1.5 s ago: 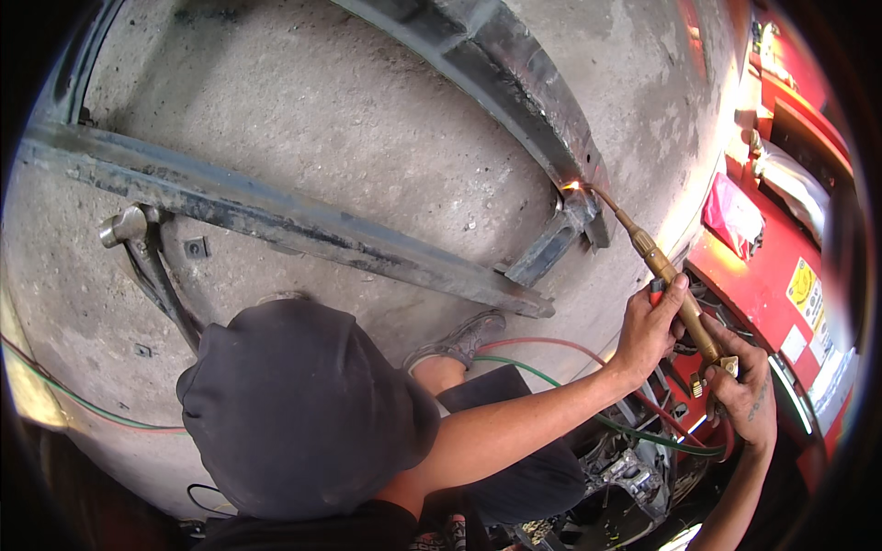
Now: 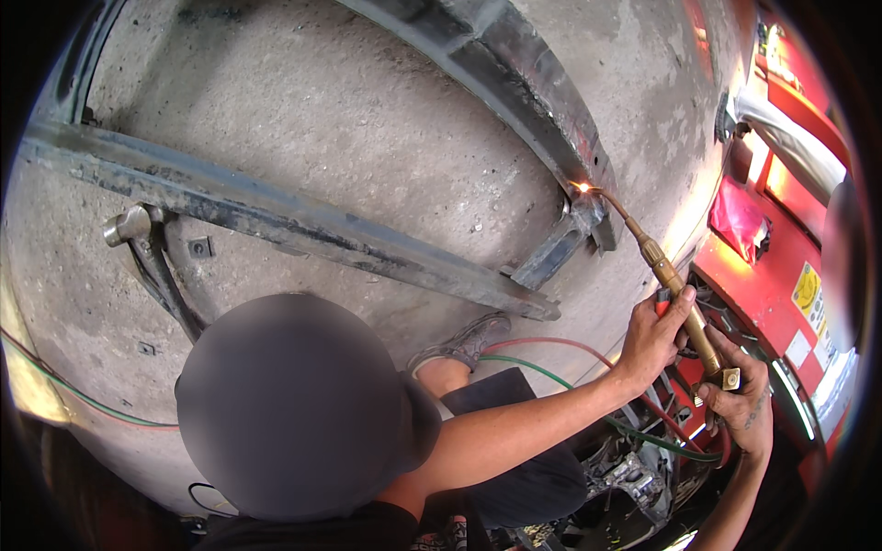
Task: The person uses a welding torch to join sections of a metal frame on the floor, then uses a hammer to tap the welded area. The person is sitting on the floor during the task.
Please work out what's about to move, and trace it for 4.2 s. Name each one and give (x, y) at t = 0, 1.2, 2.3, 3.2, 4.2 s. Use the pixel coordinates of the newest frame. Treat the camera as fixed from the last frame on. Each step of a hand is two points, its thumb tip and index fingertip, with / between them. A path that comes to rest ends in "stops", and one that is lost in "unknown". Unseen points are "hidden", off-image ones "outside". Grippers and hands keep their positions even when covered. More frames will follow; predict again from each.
right hand: (697, 389)/(710, 332) (708, 388)/(707, 337) (711, 387)/(709, 333) (711, 377)/(712, 333) (726, 370)/(723, 325)

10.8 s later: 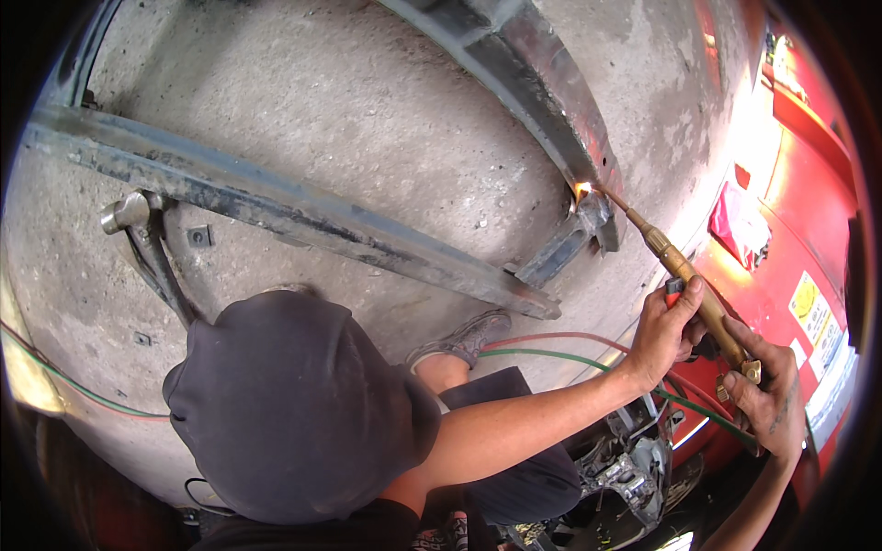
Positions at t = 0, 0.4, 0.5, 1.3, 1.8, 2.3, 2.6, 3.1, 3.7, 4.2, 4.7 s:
brass welding torch: (677, 264) (675, 263) (675, 261) (681, 261) (678, 259) (675, 260) (677, 255) (679, 256) (668, 268) (676, 272) (655, 319)
small red-orange lighter: (673, 293) (670, 290) (672, 290) (677, 290) (675, 287) (672, 290) (672, 286) (674, 286) (662, 299) (674, 304) (645, 340)
left hand: (693, 275)/(704, 313) (690, 271)/(703, 311) (691, 270)/(704, 310) (698, 270)/(703, 310) (695, 267)/(703, 309) (688, 267)/(702, 306) (690, 263)/(705, 304) (690, 264)/(707, 307) (675, 271)/(704, 311) (694, 284)/(700, 326) (666, 340)/(652, 357)
right hand: (724, 384)/(737, 323) (732, 383)/(733, 317) (734, 383)/(736, 315) (742, 371)/(741, 314) (744, 373)/(741, 311) (741, 380)/(739, 309) (743, 375)/(740, 310) (744, 371)/(738, 308) (729, 388)/(725, 323) (722, 385)/(728, 334) (668, 406)/(664, 372)

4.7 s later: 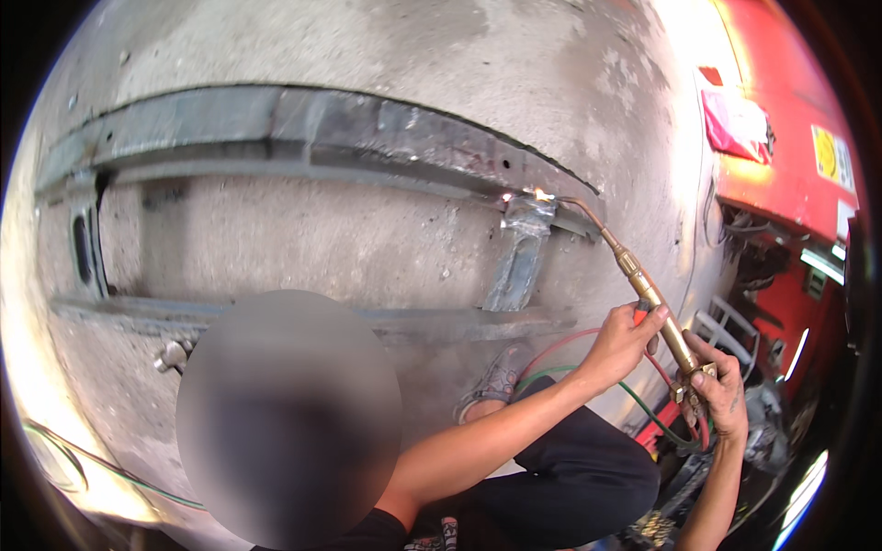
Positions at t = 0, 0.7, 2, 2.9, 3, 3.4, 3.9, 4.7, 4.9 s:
brass welding torch: (644, 287) (604, 289) (605, 304) (597, 299) stops
small red-orange lighter: (641, 314) (587, 304) hidden (580, 315) (585, 322) (594, 326) stops
left hand: (663, 304)/(659, 328) (609, 303)/(592, 324) (540, 339)/(519, 339) (606, 307)/(604, 328) (609, 313)/(607, 334) (618, 315)/(613, 338) stops
right hand: (692, 377)/(685, 336) (649, 363)/(632, 333) (645, 374)/(626, 342) (648, 376)/(628, 346) (645, 382)/(628, 346) (639, 392)/(626, 350) (637, 388)/(624, 349) (648, 377)/(623, 351) (647, 377)/(624, 350)

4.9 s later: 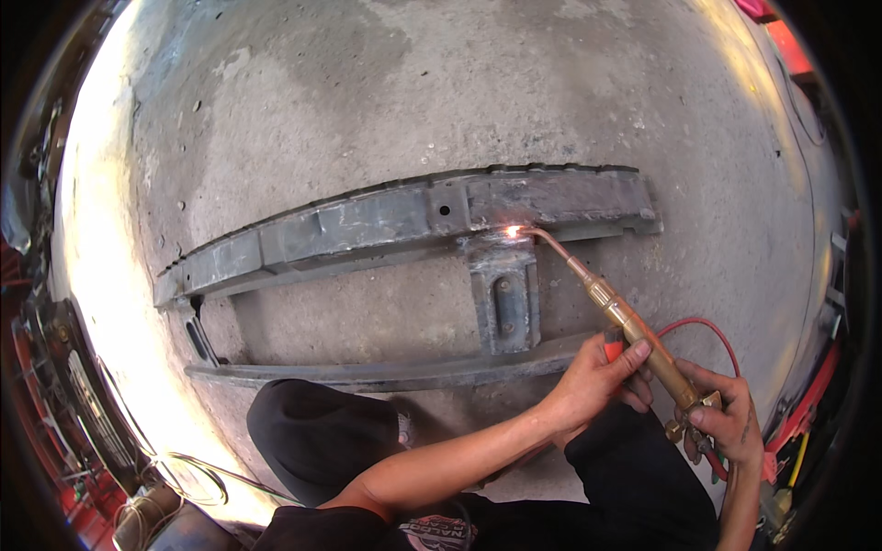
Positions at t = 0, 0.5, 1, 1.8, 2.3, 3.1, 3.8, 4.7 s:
brass welding torch: (617, 311) (617, 310) (619, 310) (626, 298) (630, 374) (615, 327) (618, 324) (612, 330)
small red-orange lighter: (613, 349) (613, 348) (614, 347) (610, 344) (566, 492) (616, 394) stops
left hand: (644, 336)/(655, 362) (643, 338)/(656, 358) (645, 336)/(657, 356) (640, 324)/(657, 340) (606, 466)/(614, 465) (642, 380)/(638, 412) (646, 381)/(639, 411) (645, 383)/(641, 404)
right hand: (692, 416)/(680, 368) (692, 419)/(681, 370) (690, 417)/(684, 365) (703, 407)/(692, 341) (674, 466)/(660, 405) (688, 422)/(664, 378) stops

